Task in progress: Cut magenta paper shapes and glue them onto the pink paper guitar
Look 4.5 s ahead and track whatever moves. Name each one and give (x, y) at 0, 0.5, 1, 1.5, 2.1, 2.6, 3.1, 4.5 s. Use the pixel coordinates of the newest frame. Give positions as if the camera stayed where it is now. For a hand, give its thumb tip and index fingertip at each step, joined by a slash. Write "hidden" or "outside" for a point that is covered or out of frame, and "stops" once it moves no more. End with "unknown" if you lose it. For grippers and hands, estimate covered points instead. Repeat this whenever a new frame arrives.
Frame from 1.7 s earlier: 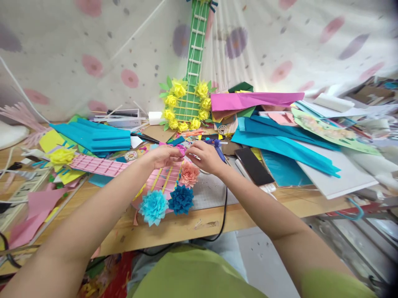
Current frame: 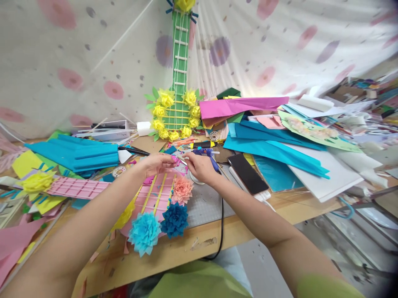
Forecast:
thin white stick: (182, 161) (179, 167) (178, 171) (181, 165) (182, 164) (183, 165) hidden hidden
left hand: (177, 161)/(175, 160) (177, 166)/(174, 164) (178, 165)/(175, 164) (181, 169)/(171, 157) (179, 170)/(173, 157) (177, 165)/(173, 161) stops
right hand: (185, 161)/(183, 160) (178, 169)/(177, 166) (180, 170)/(178, 167) (180, 169)/(178, 166) (179, 168)/(182, 161) (182, 167)/(181, 165) (181, 169)/(177, 168) (178, 167)/(179, 165)

